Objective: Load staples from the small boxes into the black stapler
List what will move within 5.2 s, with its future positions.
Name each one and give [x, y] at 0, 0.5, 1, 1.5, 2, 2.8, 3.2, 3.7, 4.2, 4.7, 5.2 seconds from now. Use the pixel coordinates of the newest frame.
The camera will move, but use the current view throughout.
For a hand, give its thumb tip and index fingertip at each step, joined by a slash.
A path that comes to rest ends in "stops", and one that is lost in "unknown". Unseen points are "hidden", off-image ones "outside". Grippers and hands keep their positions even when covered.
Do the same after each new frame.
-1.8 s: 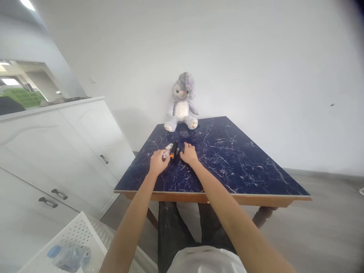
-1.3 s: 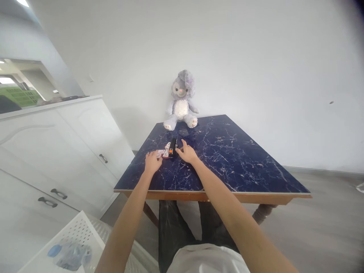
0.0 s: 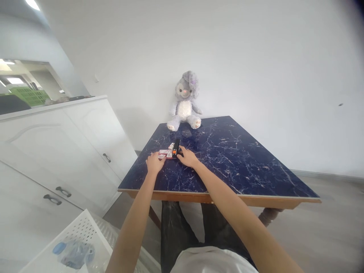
black stapler with orange button: [176, 148] [168, 149] [170, 148] [170, 148] [170, 148] [170, 148] [170, 148] [170, 148] [170, 148] [178, 149] [176, 150]
left hand: [164, 157]/[160, 152] [157, 153]/[157, 153] [160, 157]/[162, 152] [162, 146]/[162, 144] [164, 148]/[164, 149] [156, 149]/[155, 146] [157, 150]/[157, 148] [152, 154]/[156, 149] [156, 150]/[160, 147] [170, 153]/[174, 147] [168, 153]/[168, 148]
right hand: [178, 155]/[179, 146] [172, 162]/[169, 155] [171, 156]/[173, 150] [172, 156]/[173, 152] [172, 156]/[172, 152] [173, 156]/[174, 153] [176, 157]/[174, 154] [183, 155]/[181, 154] [184, 155]/[182, 156] [188, 152]/[187, 142] [186, 154]/[184, 143]

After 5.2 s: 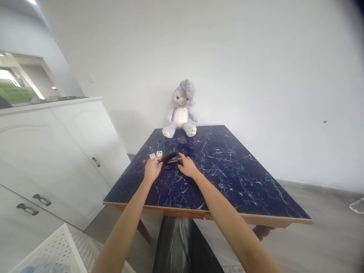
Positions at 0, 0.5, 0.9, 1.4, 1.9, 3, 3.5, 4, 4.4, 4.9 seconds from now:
black stapler with orange button: [170, 160] [170, 160] [168, 158] [174, 159] hidden [187, 162] [189, 162] [189, 163] [186, 163] [180, 164]
small red and white staple box: [152, 165] [152, 165] [152, 165] [152, 165] [152, 165] [152, 165] [152, 165] [152, 165] [152, 165] [177, 185]
small red and white staple box: hidden hidden hidden hidden [177, 177] [188, 173] stops
left hand: [161, 163]/[161, 158] [160, 163]/[161, 159] [163, 163]/[159, 157] [171, 159]/[172, 156] [180, 180]/[179, 172] [177, 160]/[178, 161] [179, 160]/[179, 162] [181, 165]/[180, 159] [177, 166]/[173, 155] [176, 166]/[173, 156]

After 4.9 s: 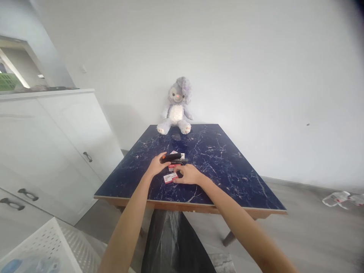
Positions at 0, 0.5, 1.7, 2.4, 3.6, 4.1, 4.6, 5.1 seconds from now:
black stapler with orange button: [172, 159] [182, 161] stops
small red and white staple box: [170, 178] [197, 139] [178, 156] [172, 154] [173, 154] [176, 154] [177, 153] [175, 158]
left hand: [169, 161]/[167, 151] [168, 157]/[168, 151] [172, 157]/[172, 159] [164, 152]/[164, 156] [168, 156]/[169, 153] [173, 157]/[172, 153] [172, 156]/[172, 152] [171, 156]/[172, 155]
right hand: [176, 180]/[178, 173] [195, 145]/[200, 145] [182, 161]/[184, 154] [183, 160]/[185, 153] [189, 154]/[189, 154] stops

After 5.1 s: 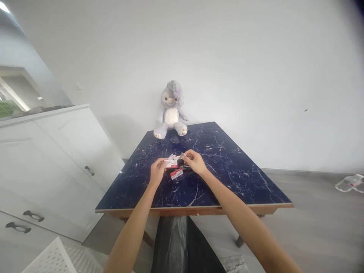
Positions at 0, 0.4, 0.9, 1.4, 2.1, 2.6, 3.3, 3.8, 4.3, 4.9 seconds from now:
small red and white staple box: [172, 163] [170, 173] [171, 180] stops
left hand: [167, 162]/[168, 161] [165, 164]/[167, 170] [167, 164]/[170, 168] [166, 163]/[169, 167] [166, 163]/[169, 168] [166, 164]/[169, 168] [166, 164]/[169, 169] [167, 164]/[169, 169] [167, 164]/[169, 169] [166, 171]/[169, 165]
right hand: [183, 157]/[185, 158] [191, 154]/[190, 152] [187, 162]/[187, 161] [187, 168]/[187, 165] [186, 169]/[185, 166] [186, 169]/[186, 167] [186, 168]/[186, 167] [185, 169]/[185, 165] [184, 170]/[184, 164] [193, 161]/[191, 159]

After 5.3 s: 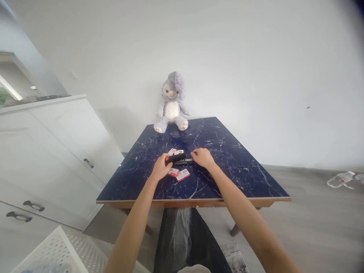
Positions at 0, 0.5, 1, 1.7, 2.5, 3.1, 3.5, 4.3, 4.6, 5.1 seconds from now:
small red and white staple box: [183, 175] [183, 175] [183, 175] [183, 175] [183, 175] [186, 178] [175, 166] [175, 164] [177, 167] [177, 168]
left hand: [171, 163]/[170, 158] [171, 164]/[170, 156] [173, 164]/[172, 157] [178, 166]/[180, 163] [178, 174]/[177, 160] [183, 186]/[183, 178] [176, 175]/[173, 170] [175, 169]/[175, 161] [175, 171]/[174, 167] [178, 175]/[173, 172]
right hand: [193, 153]/[193, 157] [186, 154]/[185, 152] [182, 157]/[183, 151] [181, 155]/[184, 146] [181, 158]/[183, 147] stops

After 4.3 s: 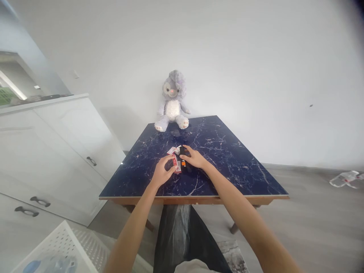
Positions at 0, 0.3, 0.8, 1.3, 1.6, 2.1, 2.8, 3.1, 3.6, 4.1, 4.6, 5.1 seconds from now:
small red and white staple box: [175, 162] [177, 164] [177, 165] [177, 165] [178, 165] [180, 168] stops
small red and white staple box: [171, 150] [171, 150] [171, 150] [171, 150] [171, 150] [172, 150] [171, 157] [178, 166] [177, 162] stops
left hand: [175, 167]/[175, 159] [175, 169]/[174, 165] [178, 172]/[173, 169] [178, 172]/[175, 169] [177, 173]/[175, 169] [172, 155]/[172, 151] [174, 162]/[171, 160] [175, 174]/[173, 157] [178, 172]/[173, 151] [174, 162]/[174, 148] [172, 151]/[177, 151] [171, 150]/[175, 149]
right hand: [182, 156]/[183, 146] [182, 156]/[183, 146] [182, 156]/[183, 146] [182, 156]/[183, 146] [181, 156]/[183, 146] [185, 151]/[184, 147] [185, 151]/[183, 150] [185, 151]/[183, 154] [186, 151]/[184, 155] [186, 151]/[184, 148] [191, 155]/[184, 148] [189, 156]/[183, 150]

